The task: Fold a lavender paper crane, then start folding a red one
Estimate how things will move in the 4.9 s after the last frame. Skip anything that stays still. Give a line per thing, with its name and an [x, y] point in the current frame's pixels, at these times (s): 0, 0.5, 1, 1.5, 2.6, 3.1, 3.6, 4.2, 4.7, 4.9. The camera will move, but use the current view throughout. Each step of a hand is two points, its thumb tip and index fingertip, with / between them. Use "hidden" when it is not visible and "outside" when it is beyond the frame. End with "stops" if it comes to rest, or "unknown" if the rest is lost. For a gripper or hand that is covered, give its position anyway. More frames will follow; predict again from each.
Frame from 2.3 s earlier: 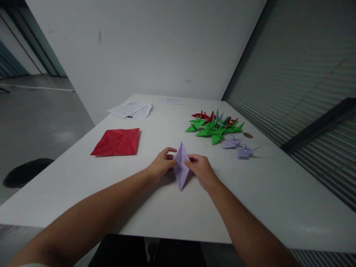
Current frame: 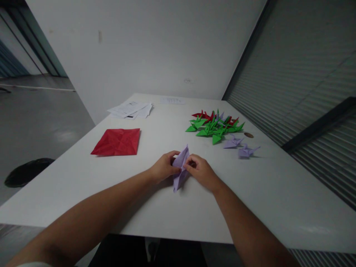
partly folded lavender origami paper: [181, 168] [187, 156] [189, 155] [192, 153] [191, 153] [192, 153] [192, 153] [190, 156] [186, 161] [186, 161]
left hand: [184, 172]/[184, 157] [187, 167]/[183, 164] [188, 167]/[187, 166] [187, 172]/[181, 168] [186, 171]/[181, 171] [184, 173]/[180, 172] [183, 175]/[176, 171] [183, 181]/[177, 164] [189, 171]/[181, 153] [188, 172]/[181, 155]
right hand: [184, 165]/[186, 167] [191, 158]/[192, 161] [191, 157]/[192, 160] [194, 155]/[196, 158] [194, 154]/[196, 157] [194, 154]/[197, 156] [194, 154]/[197, 156] [192, 155]/[200, 155] [186, 160]/[197, 156] [187, 160]/[197, 156]

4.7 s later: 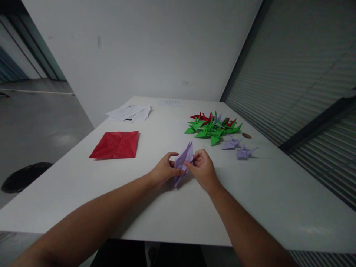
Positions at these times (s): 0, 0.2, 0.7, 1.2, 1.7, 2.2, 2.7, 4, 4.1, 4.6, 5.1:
partly folded lavender origami paper: [184, 163] [184, 163] [185, 163] [186, 161] [182, 165] [180, 164] [180, 164] [174, 158] [173, 158] [178, 157] [177, 170]
left hand: [187, 173]/[179, 156] [186, 174]/[179, 157] [185, 180]/[181, 158] [184, 182]/[182, 159] [185, 173]/[179, 154] [185, 171]/[178, 154] [184, 171]/[177, 156] [176, 157]/[166, 146] [175, 155]/[163, 145] [170, 155]/[162, 144] [177, 170]/[177, 160]
right hand: [184, 162]/[195, 158] [185, 162]/[195, 158] [186, 160]/[197, 157] [189, 159]/[199, 156] [182, 163]/[192, 158] [187, 159]/[195, 156] [184, 161]/[192, 156] [176, 168]/[182, 161] [177, 168]/[183, 161] [191, 158]/[199, 153] [189, 159]/[197, 153]

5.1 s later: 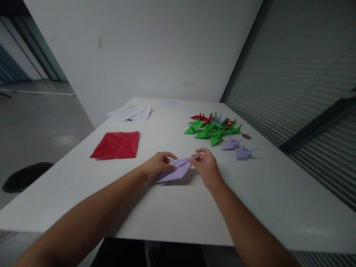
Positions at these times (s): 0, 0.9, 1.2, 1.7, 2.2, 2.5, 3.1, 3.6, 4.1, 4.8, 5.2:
left hand: [178, 169]/[177, 160] [180, 163]/[174, 158] [181, 163]/[181, 160] [178, 157]/[177, 158] [176, 157]/[175, 157] [176, 156]/[175, 157] [177, 156]/[176, 159] [175, 154]/[172, 158] [176, 161]/[176, 157] [176, 159]/[176, 157] [176, 155]/[175, 159]
right hand: [189, 158]/[197, 153] [184, 163]/[185, 164] [186, 162]/[182, 161] [185, 164]/[177, 158] [182, 166]/[174, 165] [182, 167]/[173, 164] [183, 164]/[175, 160] [180, 168]/[173, 164] [181, 168]/[175, 168] [180, 170]/[174, 168] [180, 171]/[172, 168]

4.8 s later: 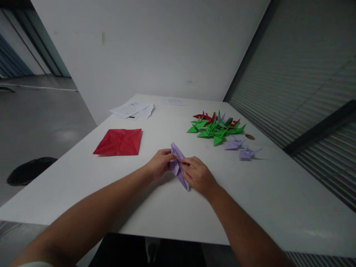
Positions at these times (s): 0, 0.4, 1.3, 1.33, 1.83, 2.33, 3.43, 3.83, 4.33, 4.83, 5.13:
left hand: [179, 158]/[179, 156] [180, 154]/[178, 157] [179, 156]/[177, 160] [178, 156]/[176, 159] [178, 155]/[177, 159] [177, 151]/[176, 159] [175, 149]/[176, 159] [183, 157]/[181, 161] [183, 157]/[182, 160] [179, 151]/[176, 159] [178, 152]/[171, 160]
right hand: [184, 169]/[178, 167] [183, 170]/[176, 167] [182, 173]/[178, 175] [182, 173]/[178, 175] [181, 173]/[175, 172] [179, 175]/[174, 172] [179, 167]/[179, 169] [180, 166]/[181, 167] [179, 168]/[180, 168] stops

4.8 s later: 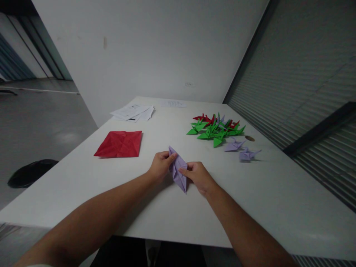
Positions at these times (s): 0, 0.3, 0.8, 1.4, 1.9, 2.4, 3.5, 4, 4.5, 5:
partly folded lavender origami paper: [179, 170] [178, 170] [180, 172] [179, 164] [177, 163] [178, 165] [180, 166] [181, 167] [180, 166] [179, 164]
left hand: [178, 154]/[176, 161] [177, 154]/[170, 162] [180, 155]/[175, 163] [164, 142]/[172, 153] [182, 165]/[178, 158] [181, 165]/[180, 162] [183, 170]/[181, 163] [183, 172]/[182, 164] [183, 171]/[181, 163] [184, 168]/[179, 161]
right hand: [177, 170]/[178, 171] [177, 170]/[177, 171] [175, 171]/[177, 173] [184, 166]/[182, 166] [190, 165]/[181, 160] [186, 168]/[180, 168] [184, 164]/[185, 167] [184, 164]/[188, 163] [183, 162]/[188, 159] [187, 165]/[185, 161]

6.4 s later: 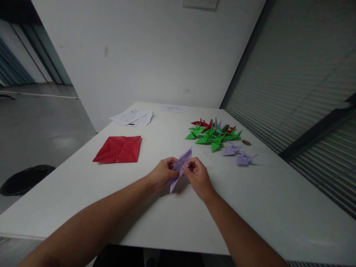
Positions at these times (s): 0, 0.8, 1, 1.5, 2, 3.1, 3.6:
partly folded lavender origami paper: [180, 168] [188, 164] [192, 160] [192, 160] [191, 160] [190, 163] [186, 165]
left hand: [184, 175]/[180, 165] [182, 164]/[175, 162] [187, 171]/[181, 171] [187, 174]/[182, 175] [186, 176]/[182, 176] [183, 166]/[178, 163] [191, 177]/[181, 163]
right hand: [183, 167]/[187, 166] [191, 163]/[201, 160] [192, 163]/[202, 161] [192, 162]/[202, 162] [193, 161]/[202, 162] [192, 161]/[202, 162] [187, 165]/[196, 163]

